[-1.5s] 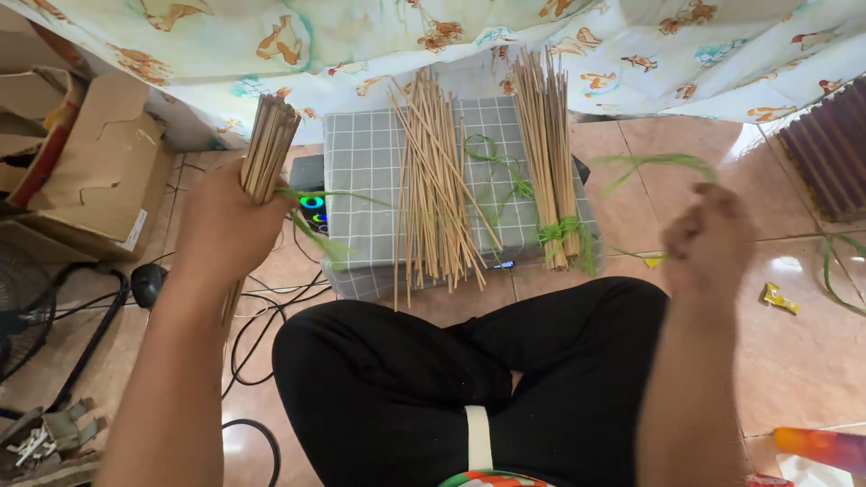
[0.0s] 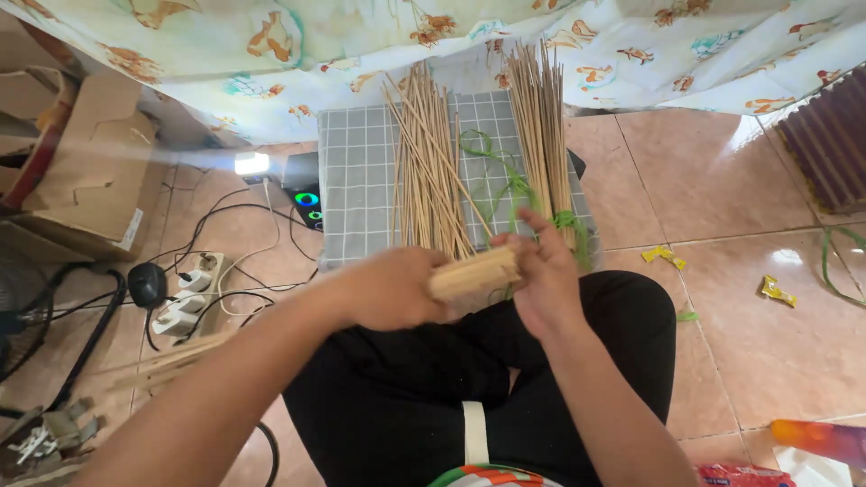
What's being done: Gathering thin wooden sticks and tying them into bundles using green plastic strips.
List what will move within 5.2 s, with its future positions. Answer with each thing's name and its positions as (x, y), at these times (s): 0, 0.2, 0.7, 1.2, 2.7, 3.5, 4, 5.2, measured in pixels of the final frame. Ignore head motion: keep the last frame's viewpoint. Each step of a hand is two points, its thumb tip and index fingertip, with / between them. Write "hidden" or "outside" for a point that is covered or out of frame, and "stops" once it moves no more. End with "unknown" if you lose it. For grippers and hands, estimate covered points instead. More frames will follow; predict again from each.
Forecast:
bundle of thin wooden sticks: (338, 311) (351, 313) (339, 293) (289, 278) (288, 267) (269, 269) (412, 354) (462, 329)
green plastic strip: (511, 216) (489, 216) (486, 214) (532, 255) (556, 326) (491, 242) (487, 234) (492, 235)
left hand: (440, 303)/(440, 266) (459, 327)/(469, 251) (434, 265)/(436, 256) (443, 254)/(442, 263) (473, 286)/(464, 295) (432, 234)/(439, 244) (517, 243)/(498, 296) (451, 205)/(471, 228)
right hand: (515, 237)/(516, 218) (491, 255)/(486, 255) (478, 300)/(463, 295) (511, 250)/(495, 253) (532, 279)/(525, 268) (511, 322)/(510, 318) (520, 275)/(519, 299) (563, 214)/(504, 221)

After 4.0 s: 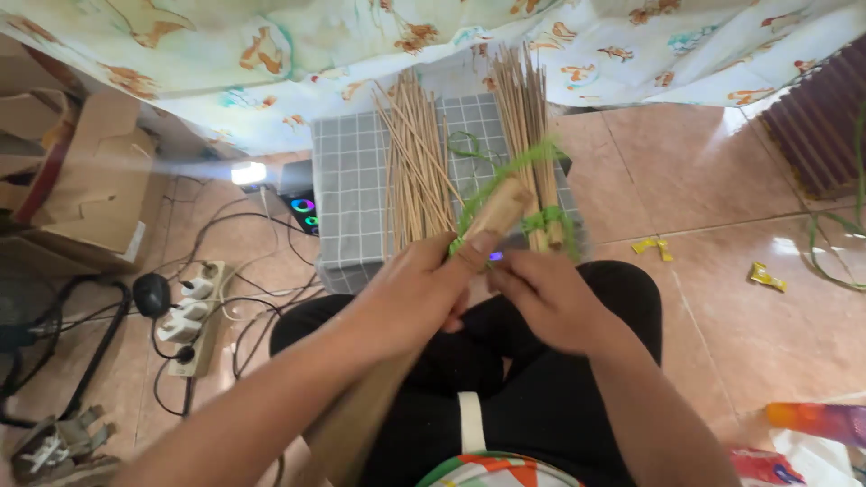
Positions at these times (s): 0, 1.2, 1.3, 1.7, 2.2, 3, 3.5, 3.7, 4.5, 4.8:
bundle of thin wooden sticks: (395, 352) (454, 345) (455, 344) (457, 350) (455, 346) (461, 350) (451, 345) (453, 351) (444, 348) (437, 351)
green plastic strip: (467, 237) (481, 245) (482, 244) (481, 255) (499, 258) (493, 250) (481, 245) (482, 249) (464, 256) (461, 250)
left hand: (490, 241)/(479, 295) (439, 213)/(459, 233) (438, 213)/(459, 235) (490, 228)/(498, 240) (473, 226)/(463, 253) (493, 247)/(495, 236) (472, 253)/(482, 249) (471, 255)/(478, 263) (449, 224)/(452, 228) (436, 230)/(444, 216)
right hand: (502, 276)/(502, 298) (547, 218)/(492, 227) (557, 214)/(490, 218) (488, 243)/(471, 236) (483, 252)/(479, 245) (496, 228)/(500, 247) (499, 247)/(523, 209) (496, 251)/(511, 224) (492, 255)/(507, 281) (496, 258)/(490, 248)

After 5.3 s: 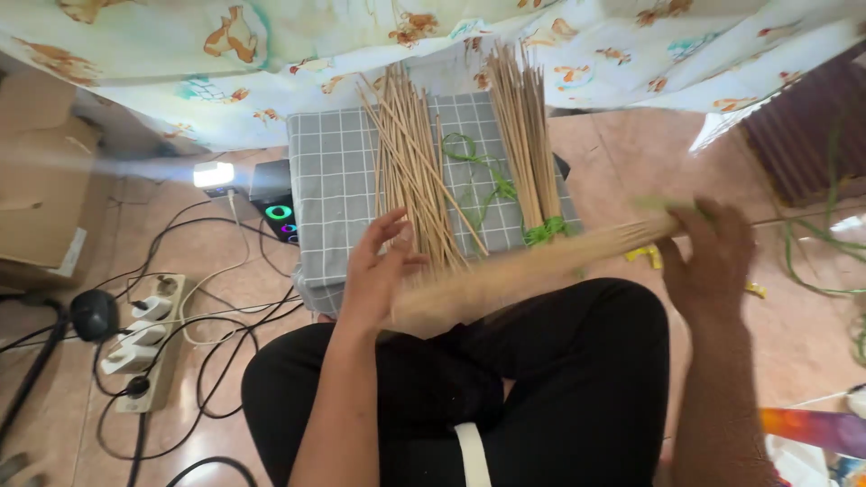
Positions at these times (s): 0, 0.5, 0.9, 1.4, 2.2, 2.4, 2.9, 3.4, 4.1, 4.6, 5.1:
bundle of thin wooden sticks: (541, 266) (634, 165) (559, 137) (538, 144) stops
bundle of thin wooden sticks: (410, 176) (410, 176) (410, 176) (410, 176) (410, 176) (409, 173) (416, 164) (438, 169) (430, 171) (399, 172) (418, 125)
green plastic strip: (666, 210) (652, 352) (567, 234) (563, 213) stops
left hand: (407, 233)/(405, 211) (389, 226)/(393, 215) (398, 222)/(400, 212) (394, 223)/(382, 207) (399, 230)/(387, 215) (398, 227)/(388, 212) (403, 223)/(397, 210) (445, 219)/(440, 222) (439, 214)/(421, 210) (433, 195)/(432, 200) (465, 198)/(461, 192)
right hand: (657, 242)/(668, 215) (661, 289)/(676, 247) (566, 191)/(583, 160) (487, 206)/(497, 191) (446, 231)/(462, 208) (432, 225)/(460, 203) (428, 240)/(440, 219) (446, 239)/(452, 218) (428, 252)/(442, 216) (418, 288)/(431, 239) (418, 280)/(429, 239)

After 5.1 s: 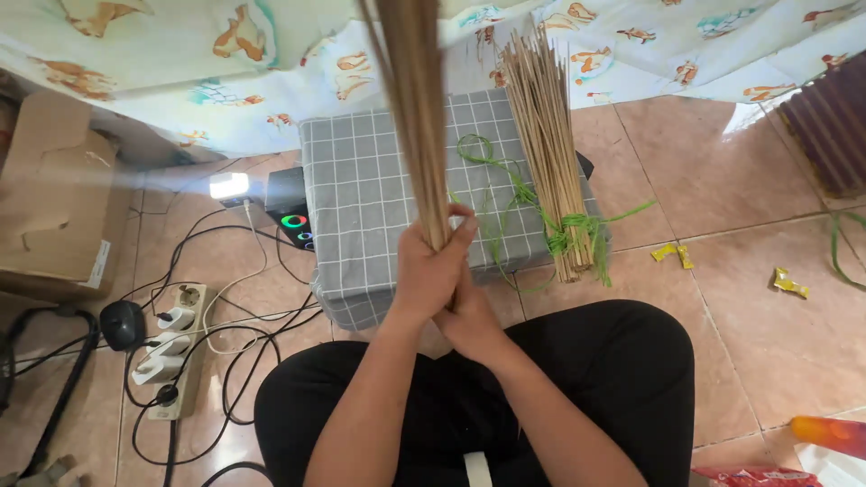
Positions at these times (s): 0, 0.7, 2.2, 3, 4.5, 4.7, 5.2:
bundle of thin wooden sticks: (422, 142) (364, 119) (394, 139) (402, 136) (425, 135) (477, 142) (313, 138)
green plastic strip: (497, 183) (497, 183) (497, 183) (497, 183) (494, 215) (489, 234) (423, 216)
left hand: (472, 223)/(468, 216) (417, 193)/(419, 186) (413, 213)/(384, 203) (422, 193)/(419, 208) (442, 227)/(450, 220) (470, 265)/(482, 235) (375, 207)/(382, 212)
right hand: (426, 304)/(437, 259) (442, 281)/(448, 256) (426, 301)/(436, 284) (418, 324)/(429, 324) (510, 259)/(509, 250) (499, 253)/(489, 246) (625, 218)/(627, 204)

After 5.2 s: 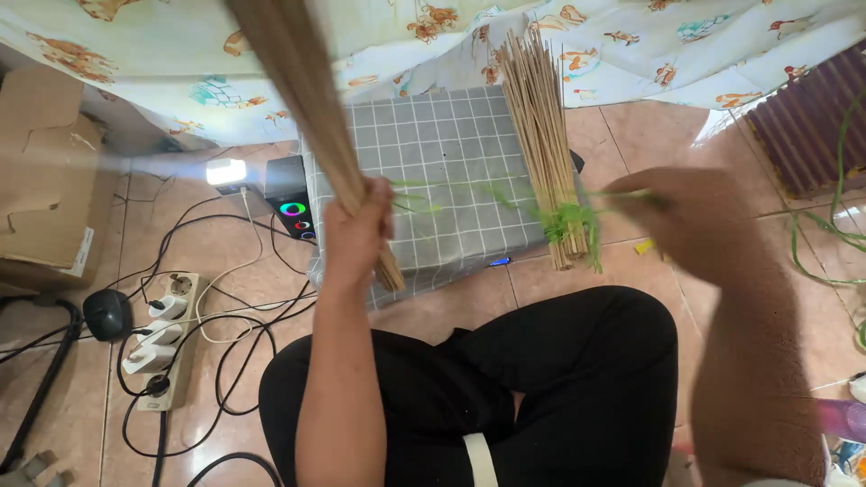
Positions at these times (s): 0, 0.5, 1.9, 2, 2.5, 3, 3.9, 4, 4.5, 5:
bundle of thin wooden sticks: (322, 122) (333, 120) (425, 144) (450, 143) (351, 133) (382, 144) (361, 134) (366, 132) (360, 155) (327, 247)
green plastic strip: (426, 200) (434, 205) (510, 182) (510, 168) (552, 165) (522, 161) (469, 189) (471, 195) (465, 225) (504, 265)
thin green plastic offcut: (616, 198) (755, 355) hidden hidden hidden hidden hidden hidden hidden hidden
left hand: (384, 188)/(390, 194) (392, 182)/(401, 198) (468, 221)/(475, 208) (478, 227)/(483, 215) (388, 208)/(398, 199) (426, 198)/(435, 195) (450, 189)/(454, 218) (444, 191)/(456, 230) (451, 213)/(462, 248) (454, 321)/(474, 261)
right hand: (615, 201)/(615, 190) (802, 378)/(798, 360) (490, 197)/(484, 180) (497, 188)/(488, 186) (603, 169)/(589, 169) (534, 199)/(527, 177) (454, 286)/(451, 265) (446, 285)/(447, 288) (451, 303)/(457, 301) (504, 321)/(514, 311)

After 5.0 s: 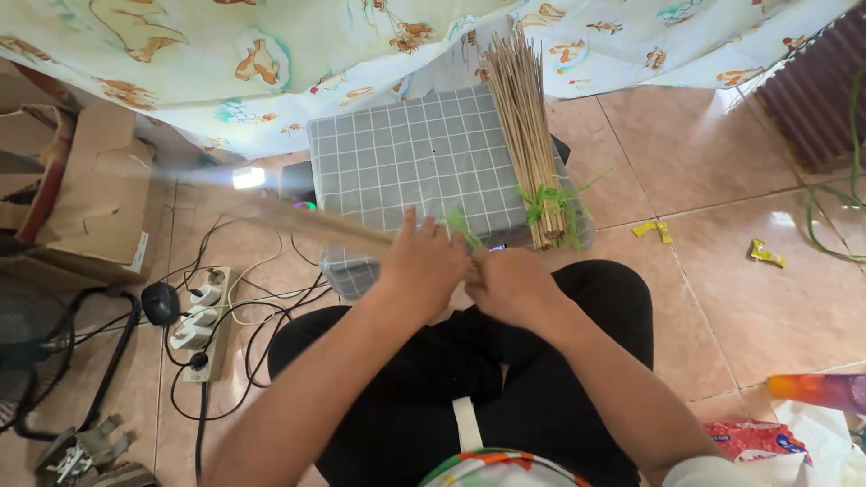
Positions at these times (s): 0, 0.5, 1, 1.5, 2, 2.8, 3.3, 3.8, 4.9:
bundle of thin wooden sticks: (318, 226) (318, 330) (360, 389) (395, 400) (352, 365) (235, 312) (223, 323) (217, 317) (252, 348)
green plastic strip: (463, 230) (509, 197) (441, 262) (435, 283) (443, 258) (471, 257) (460, 285) (464, 295) (448, 280)
left hand: (436, 291)/(451, 235) (424, 309)/(404, 315) (469, 355)/(464, 333) (485, 334)/(480, 324) (445, 299)/(443, 298) (392, 257)/(397, 267) (387, 268)/(395, 283) (396, 277)/(395, 281) (399, 278)/(400, 295)
right hand: (478, 288)/(489, 279) (517, 235)/(516, 182) (476, 258)/(468, 222) (468, 286)/(466, 293) (485, 343)/(473, 324) (458, 335)/(464, 346) (469, 390)/(475, 392) (496, 393)/(487, 386) (478, 388)/(481, 393)

